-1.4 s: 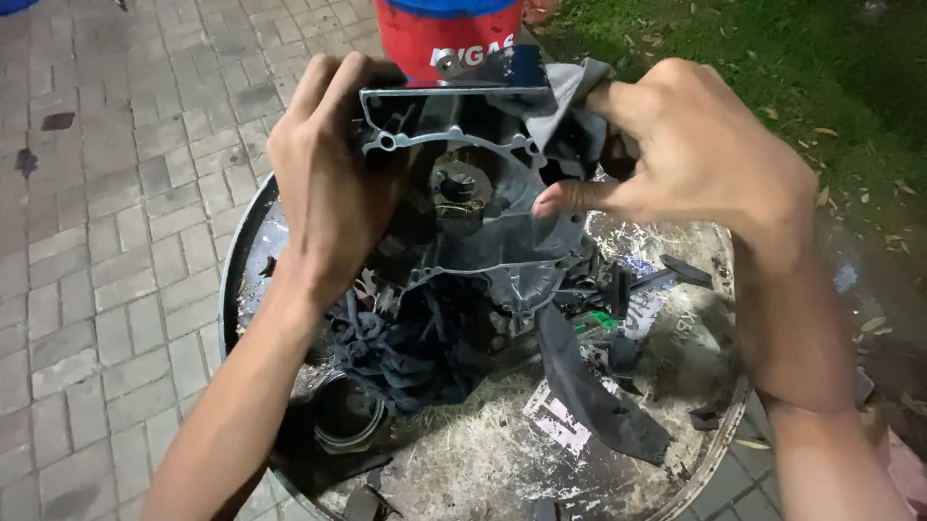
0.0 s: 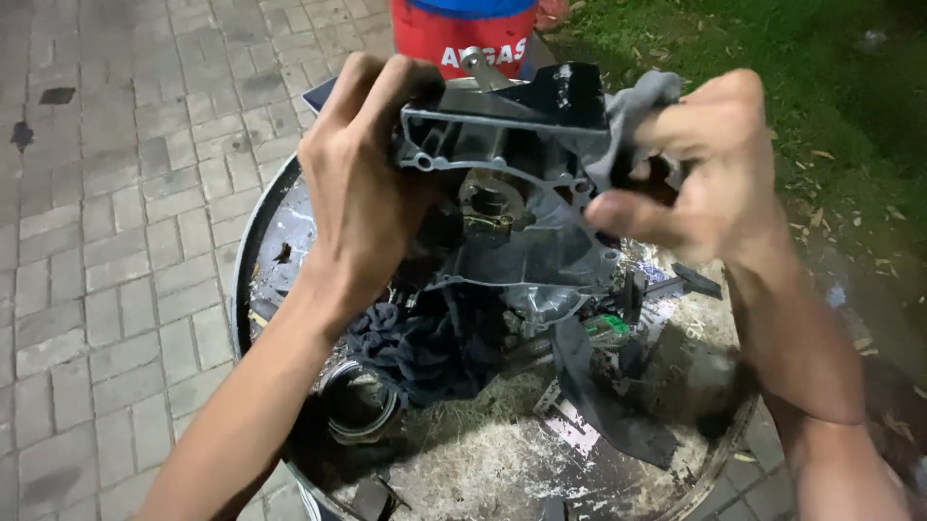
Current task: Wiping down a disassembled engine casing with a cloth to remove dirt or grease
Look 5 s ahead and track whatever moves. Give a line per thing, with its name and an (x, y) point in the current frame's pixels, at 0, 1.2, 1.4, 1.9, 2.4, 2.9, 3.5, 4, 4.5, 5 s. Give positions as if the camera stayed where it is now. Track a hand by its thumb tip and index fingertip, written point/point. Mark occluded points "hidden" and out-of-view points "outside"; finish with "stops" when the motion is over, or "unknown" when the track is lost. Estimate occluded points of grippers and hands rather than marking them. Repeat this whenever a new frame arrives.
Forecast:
grey metal engine casing: (500, 205) (502, 199) (506, 200) (502, 201) (504, 194) (504, 196) (501, 187) (507, 201) (492, 248) (483, 256)
light grey wiping cloth: (632, 123) (628, 109) (629, 121) (625, 145) (635, 100) (623, 114) (635, 112) (590, 142) (537, 178) (517, 235)
left hand: (460, 117)/(433, 77) (441, 121)/(441, 87) (442, 104)/(443, 88) (451, 111)/(442, 81) (457, 119)/(444, 78) (456, 114)/(441, 77) (486, 133)/(435, 54) (499, 116)/(430, 82) (492, 149)/(442, 166) (484, 162)/(438, 187)
right hand: (597, 205)/(609, 185) (620, 156)/(611, 167) (645, 121)/(639, 172) (640, 163)/(629, 190) (641, 137)/(627, 115) (622, 192)/(613, 163) (662, 67)/(675, 112) unknown

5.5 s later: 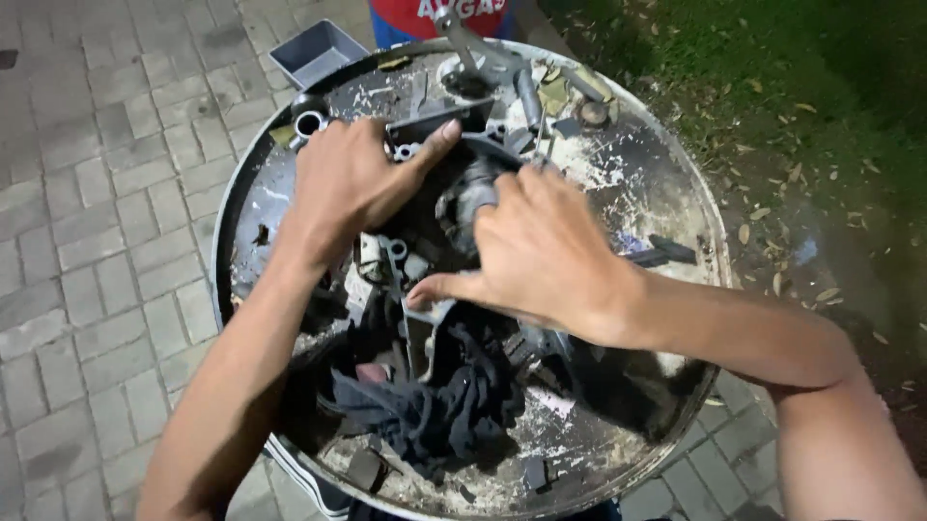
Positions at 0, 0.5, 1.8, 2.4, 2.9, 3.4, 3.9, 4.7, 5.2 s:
grey metal engine casing: (442, 239) (442, 234) (454, 224) (445, 230) (446, 227) (439, 243) (437, 232) (438, 232) (455, 235)
light grey wiping cloth: (475, 195) (472, 165) (471, 174) (511, 172) (467, 184) (475, 163) (472, 164) (458, 181) (480, 167)
left hand: (451, 129)/(376, 170) (435, 110)/(387, 174) (430, 112)/(379, 169) (437, 115)/(392, 174) (432, 114)/(380, 174) stops
right hand: (417, 297)/(514, 239) (397, 271)/(476, 215) (422, 234)/(512, 241) (406, 288)/(446, 234) (419, 237)/(482, 216) (424, 259)/(425, 241) (465, 271)/(466, 264) (455, 259)/(440, 237) (487, 193)/(487, 184)

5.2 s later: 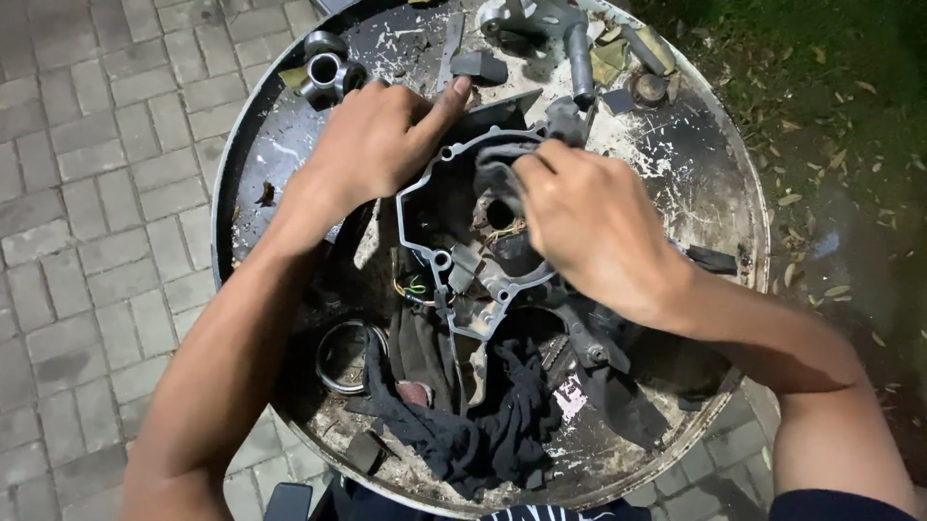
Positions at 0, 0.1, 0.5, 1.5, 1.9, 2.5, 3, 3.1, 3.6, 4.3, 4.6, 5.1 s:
grey metal engine casing: (481, 234) (487, 229) (478, 234) (463, 219) (455, 213) (469, 251) (472, 257) (487, 264) (488, 269) (498, 263) (486, 254) (472, 247)
light grey wiping cloth: (519, 156) (545, 134) (567, 148) (539, 194) (529, 179) (523, 181) (518, 183) (504, 184) (527, 189) (504, 215) (477, 195) (533, 160)
left hand: (464, 88)/(401, 155) (463, 87)/(400, 150) (466, 89)/(388, 145) (466, 98)/(400, 154) (458, 97)/(400, 157) (464, 121)/(398, 164) (459, 102)/(406, 165) (462, 103)/(405, 166) (451, 139)/(425, 155) (452, 122)/(402, 164) (422, 138)/(429, 148) (455, 104)/(417, 177)
right hand: (523, 188)/(523, 175) (553, 159)/(544, 145) (589, 172)/(576, 122) (456, 337)/(452, 264) (472, 370)/(429, 241) (455, 369)/(402, 239) (457, 352)/(400, 247) (463, 281)/(416, 219) (383, 165)/(362, 153) (417, 159)/(385, 160) (405, 105)/(427, 99) (452, 238)/(445, 210)

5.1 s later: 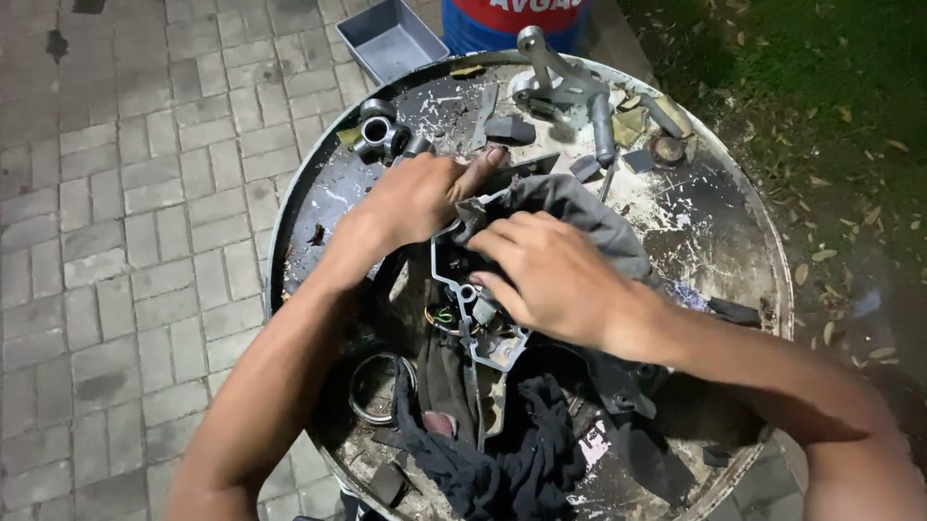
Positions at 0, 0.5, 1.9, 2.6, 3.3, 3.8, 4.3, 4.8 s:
grey metal engine casing: (500, 289) (517, 299) (514, 286) (522, 275) (504, 267) (491, 267) stops
light grey wiping cloth: (558, 214) (547, 204) (507, 231) (622, 159) (564, 247) (558, 258) stops
left hand: (489, 165)/(451, 225) (490, 182)/(454, 223) (467, 186)/(446, 213) (494, 162)/(440, 213) (500, 169)/(442, 216) (499, 173)/(461, 216) (501, 169)/(452, 208) (500, 174)/(475, 211)
right hand: (482, 281)/(476, 255) (478, 251)/(449, 260) (493, 189)/(485, 183) (720, 81)/(730, 58) (575, 341)/(575, 297) (557, 400)/(535, 309) (537, 406)/(520, 323) (531, 410)/(523, 326)

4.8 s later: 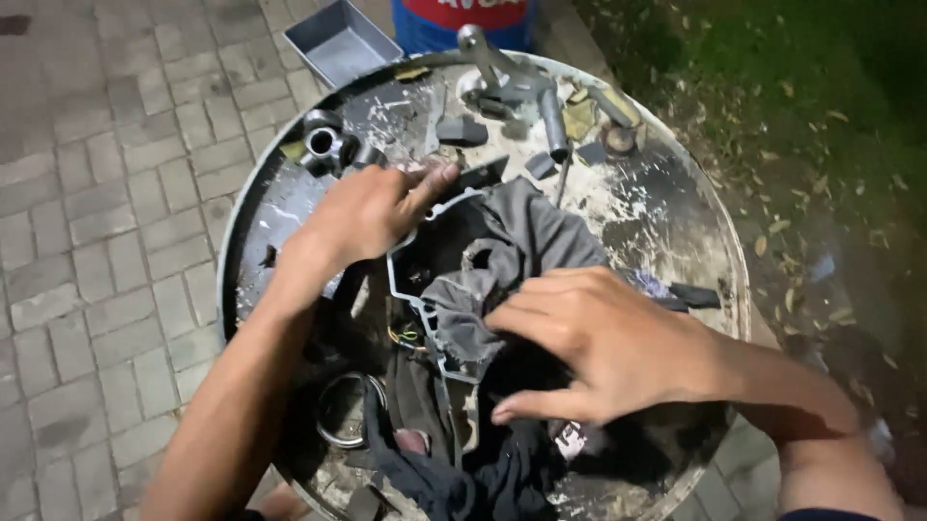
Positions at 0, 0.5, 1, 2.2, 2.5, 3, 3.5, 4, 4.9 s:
grey metal engine casing: (452, 271) (458, 277) (455, 272) (481, 282) (481, 281) (475, 277) (483, 279) (499, 280) (500, 285)
light grey wiping cloth: (514, 260) (523, 259) (516, 262) (533, 267) (521, 268) (524, 266) (552, 289) (581, 228) (593, 244)
left hand: (450, 180)/(431, 219) (455, 182)/(439, 210) (450, 184)/(444, 203) (456, 185)/(450, 200) (451, 184)/(452, 197) (455, 184)/(445, 207) (455, 186)/(438, 221) (455, 183)/(403, 236) (456, 187)/(414, 240)
right hand: (497, 423)/(485, 335) (508, 427)/(509, 317) (530, 436)/(498, 313) (558, 324)/(549, 268) (531, 369)/(551, 297) (565, 328)/(543, 296) (573, 361)/(582, 291) (618, 198)/(612, 186) (596, 295)/(590, 245)

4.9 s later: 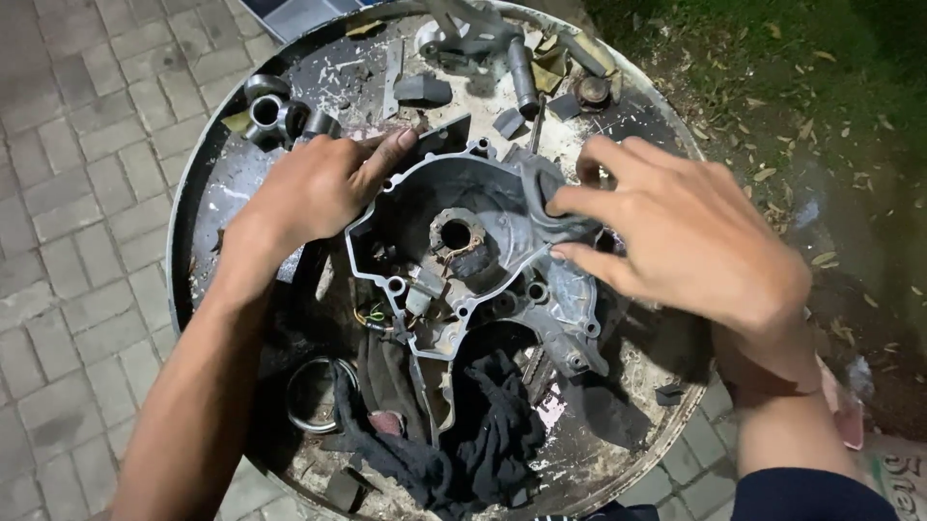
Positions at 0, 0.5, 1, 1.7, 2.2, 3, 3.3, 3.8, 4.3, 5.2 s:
light grey wiping cloth: (558, 203) (574, 209) (533, 247) (534, 268) (536, 270) (563, 286) (564, 288) (565, 281) (555, 300) (558, 293)
left hand: (407, 149)/(368, 211) (403, 144)/(347, 200) (404, 141)/(341, 200) (400, 139)/(345, 207) (403, 141)/(350, 205) (398, 141)/(347, 207) (398, 139)/(346, 203) (406, 145)/(354, 211) stops
right hand: (562, 258)/(555, 205) (620, 233)/(601, 228) (562, 363)/(550, 283) (549, 435)/(548, 341) (565, 388)/(563, 366) (535, 423)/(542, 335) (542, 410)/(529, 322) (537, 404)/(564, 341) (512, 443)/(522, 367) (564, 341)/(525, 329)

